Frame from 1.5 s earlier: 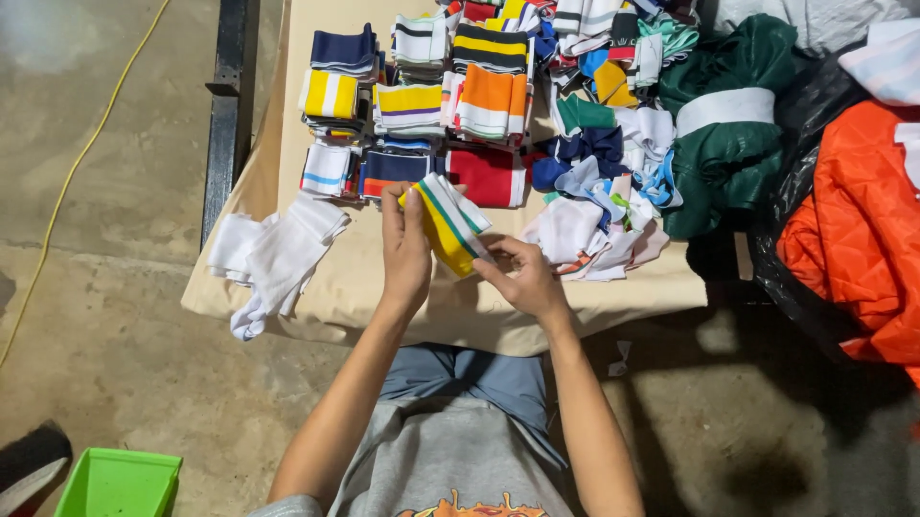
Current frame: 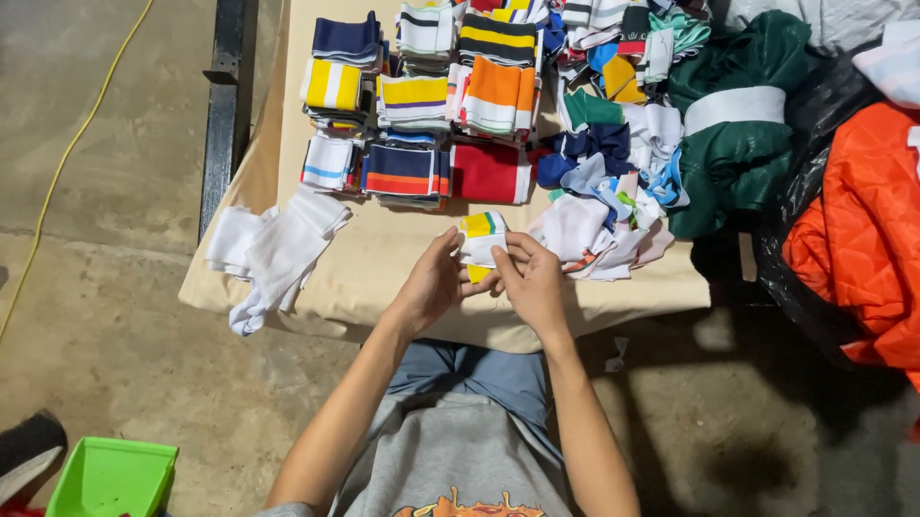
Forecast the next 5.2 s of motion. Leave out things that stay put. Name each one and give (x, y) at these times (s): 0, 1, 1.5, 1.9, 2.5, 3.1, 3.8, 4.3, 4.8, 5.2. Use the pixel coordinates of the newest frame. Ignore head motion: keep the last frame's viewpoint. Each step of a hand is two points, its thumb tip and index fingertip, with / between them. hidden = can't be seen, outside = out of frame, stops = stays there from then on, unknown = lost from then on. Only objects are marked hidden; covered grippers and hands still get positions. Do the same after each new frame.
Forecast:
yellow and white cuff with green stripe: (482, 243) (482, 241) (481, 245) (501, 257) (481, 238) (465, 259) (350, 179) (319, 155) (330, 156) (330, 156)
left hand: (456, 223)/(488, 238) (470, 250)/(485, 236) (478, 255)/(480, 231) (481, 287)/(506, 263) (467, 236)/(474, 244) (465, 259)/(475, 248) (340, 189)/(325, 186) (320, 173)/(293, 164) (336, 178)/(337, 177) (540, 248)/(537, 229)
right hand: (493, 251)/(489, 239) (490, 249)/(491, 244) (506, 252)/(512, 269) (519, 227)/(510, 226) (497, 226)/(506, 220) (470, 245)/(477, 220) (347, 165)/(350, 144) (323, 141)/(315, 131) (366, 160)/(367, 161) (545, 215)/(595, 187)

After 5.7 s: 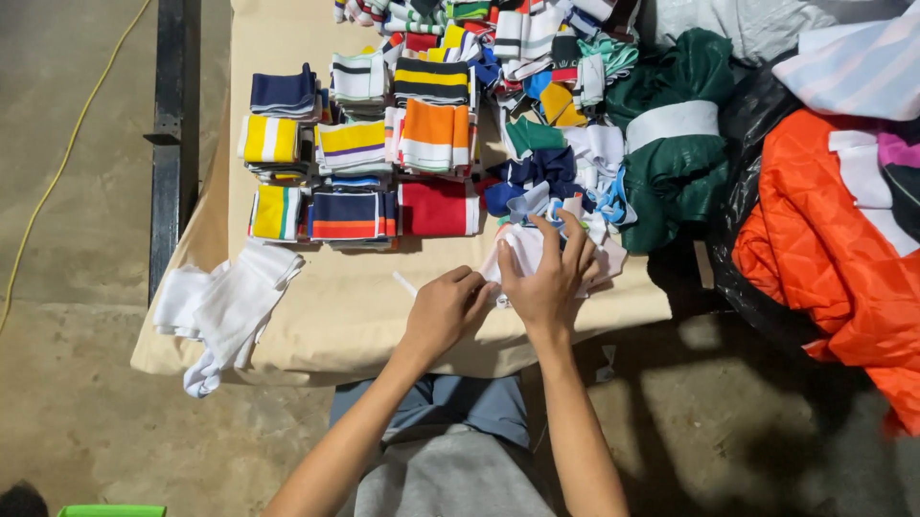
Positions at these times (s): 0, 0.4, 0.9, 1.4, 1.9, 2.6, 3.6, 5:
white cuff with wide black band: hidden hidden hidden hidden hidden hidden (516, 239) (438, 265)
bunch of white, green and black cuffs: (526, 39) (526, 39) (532, 67) (520, 213) (451, 274) (433, 281) (491, 286) (402, 312)
yellow and white strip with navy stripe: hidden hidden hidden (518, 139) (478, 208) (477, 231) stops
left hand: (490, 290)/(483, 292) (481, 278)/(472, 293) (478, 278)/(475, 291) (467, 265)/(470, 239) (446, 294)/(437, 248) (434, 278)/(431, 256) (480, 305)/(493, 273) (430, 273)/(420, 258)
right hand: (502, 243)/(533, 220) (513, 84)/(522, 105) (536, 65)/(529, 93) (542, 200)/(525, 218) (450, 302)/(469, 288) (445, 299)/(462, 260) (522, 249)/(529, 237) (453, 253)/(451, 247)

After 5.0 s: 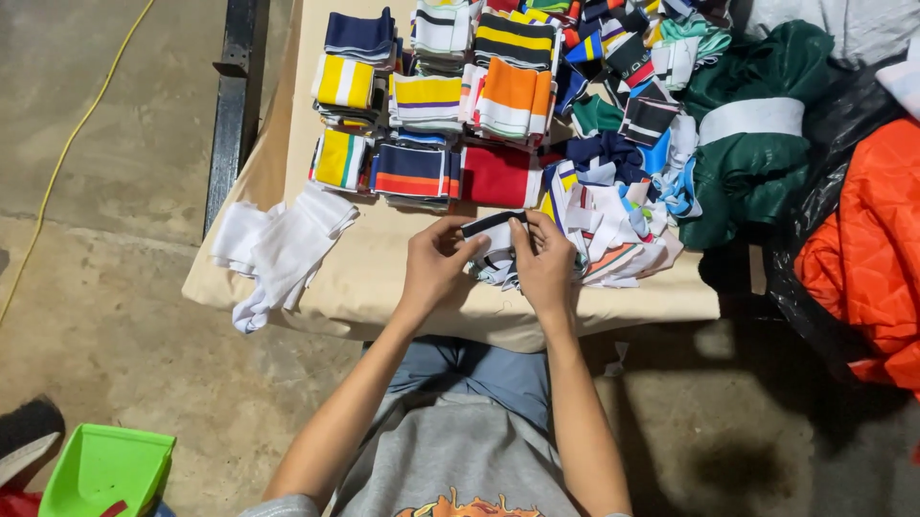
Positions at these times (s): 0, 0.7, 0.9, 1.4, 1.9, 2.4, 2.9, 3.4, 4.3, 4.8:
white cuff with wide black band: (493, 233) (482, 232) (477, 229) (378, 182) (334, 159) stops
black cuff with white edge: hidden hidden hidden hidden hidden hidden (515, 270) (521, 266) (493, 240) (518, 236)
bunch of white, green and black cuffs: (506, 271) (506, 271) (506, 271) (506, 271) (506, 271) (506, 271) (545, 268) (564, 270) (520, 275) (520, 275)
left hand: (487, 240)/(477, 223) (464, 244)/(463, 228) (462, 241)/(459, 229) (364, 213)/(352, 205) (332, 184)/(302, 174) (378, 203)/(371, 202) (526, 289)/(520, 256) (508, 254)/(510, 256) (479, 237)/(496, 232) (480, 245)/(488, 239)
right hand: (517, 221)/(514, 215) (502, 236)/(499, 226) (496, 237)/(496, 229) (373, 168)/(370, 154) (334, 138)/(333, 125) (383, 196)/(386, 191) (538, 291)/(552, 264) (571, 268)/(574, 249) (492, 260)/(496, 236) (553, 227)/(550, 226)

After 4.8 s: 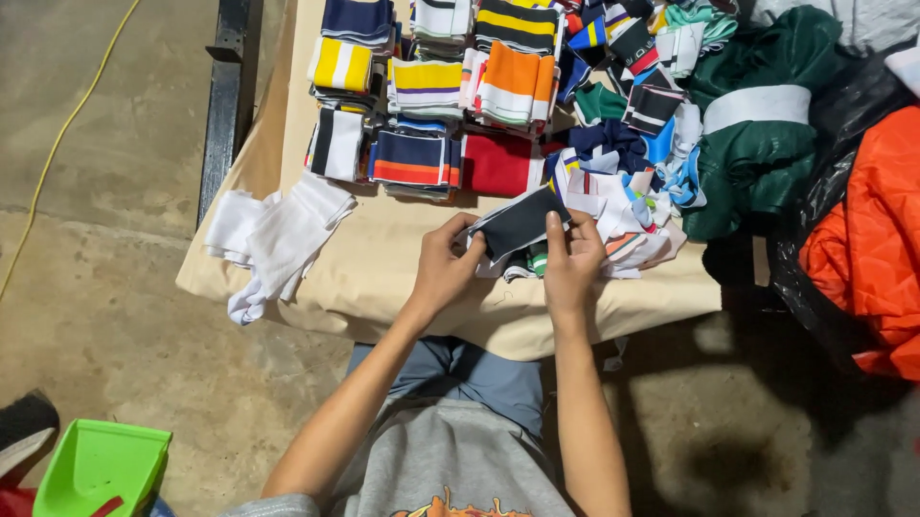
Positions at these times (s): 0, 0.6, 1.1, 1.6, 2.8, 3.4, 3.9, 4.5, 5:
black cuff with white edge: (519, 225) (523, 230) (488, 236) (490, 240) (407, 165) (415, 163) stops
white cuff with thin black stripe: hidden hidden hidden hidden hidden hidden (508, 255) (497, 246) (480, 234)
bunch of white, green and black cuffs: (528, 261) (528, 261) (528, 261) (528, 261) (528, 261) (528, 261) (539, 250) (538, 246) (526, 260)
left hand: (480, 235)/(488, 228) (495, 236)/(496, 242) (471, 219)/(489, 240) (486, 229)/(494, 218) (389, 157)/(382, 151) (408, 176)/(405, 161) (516, 266)/(515, 248) (484, 243)/(490, 237) (474, 233)/(479, 225)
right hand: (555, 216)/(552, 215) (560, 211)/(560, 210) (484, 250)/(489, 240) (498, 248)/(506, 224) (417, 163)/(427, 142) (433, 194)/(440, 170) (531, 272)/(540, 234) (511, 227)/(516, 222) (491, 238)/(503, 242)

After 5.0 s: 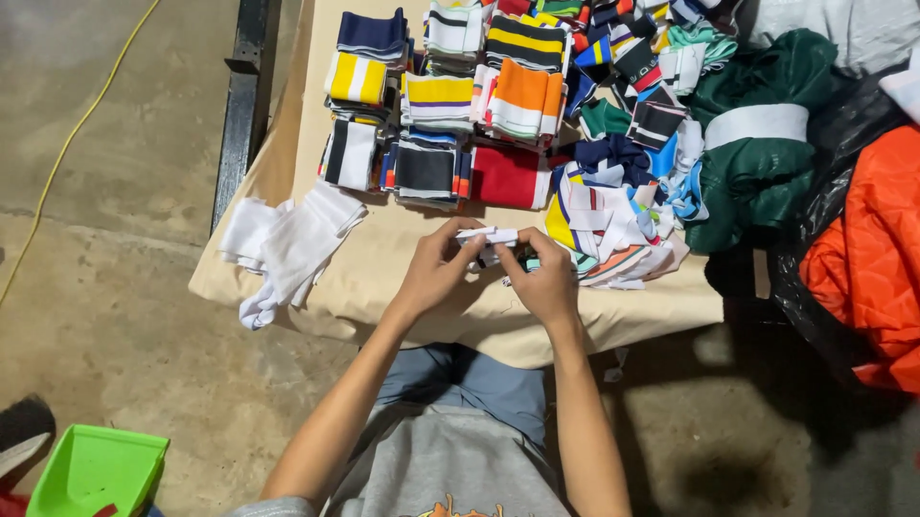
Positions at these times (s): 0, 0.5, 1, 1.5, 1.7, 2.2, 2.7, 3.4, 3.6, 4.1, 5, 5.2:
left hand: (482, 239)/(486, 232) (485, 239)/(484, 243) (483, 232)/(491, 244) (471, 226)/(481, 250) (467, 224)/(483, 234) (483, 241)/(493, 246) (473, 235)/(491, 249) (453, 225)/(465, 205) (450, 226)/(465, 207) (470, 240)/(493, 224) (471, 248)/(478, 220) (465, 251)/(474, 227)
right hand: (497, 245)/(509, 248) (490, 250)/(510, 231) (499, 252)/(499, 245) (498, 255)/(501, 247) (507, 250)/(512, 246) (503, 245)/(510, 235) (496, 247)/(508, 240) (498, 268)/(503, 261) (508, 270)/(510, 264) (496, 253)/(496, 246) (483, 244)/(483, 237) (483, 250)/(480, 238)

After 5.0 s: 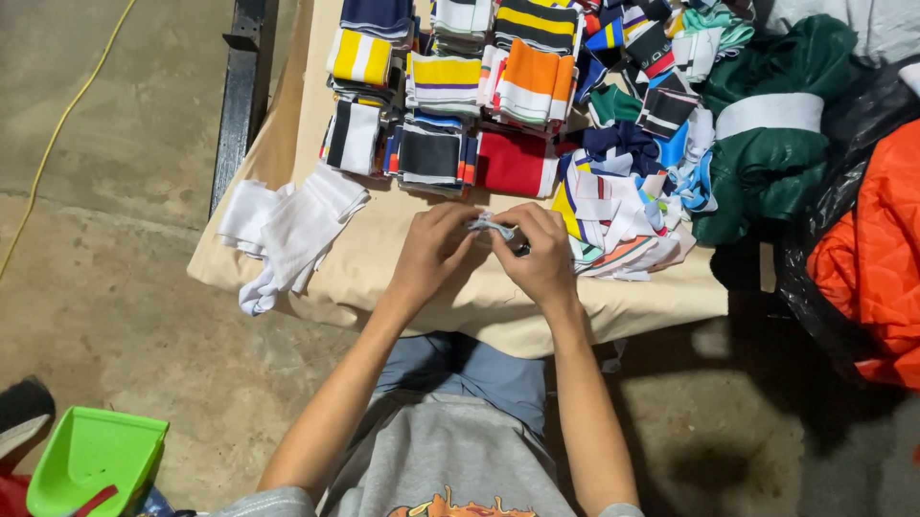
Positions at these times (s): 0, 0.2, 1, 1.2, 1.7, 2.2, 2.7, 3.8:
left hand: (477, 235)/(485, 206) (471, 237)/(481, 213) (470, 234)/(478, 218) (471, 234)/(473, 217) (467, 231)/(469, 220) (483, 241)/(489, 225) (477, 238)/(479, 217) (463, 224)/(463, 211)

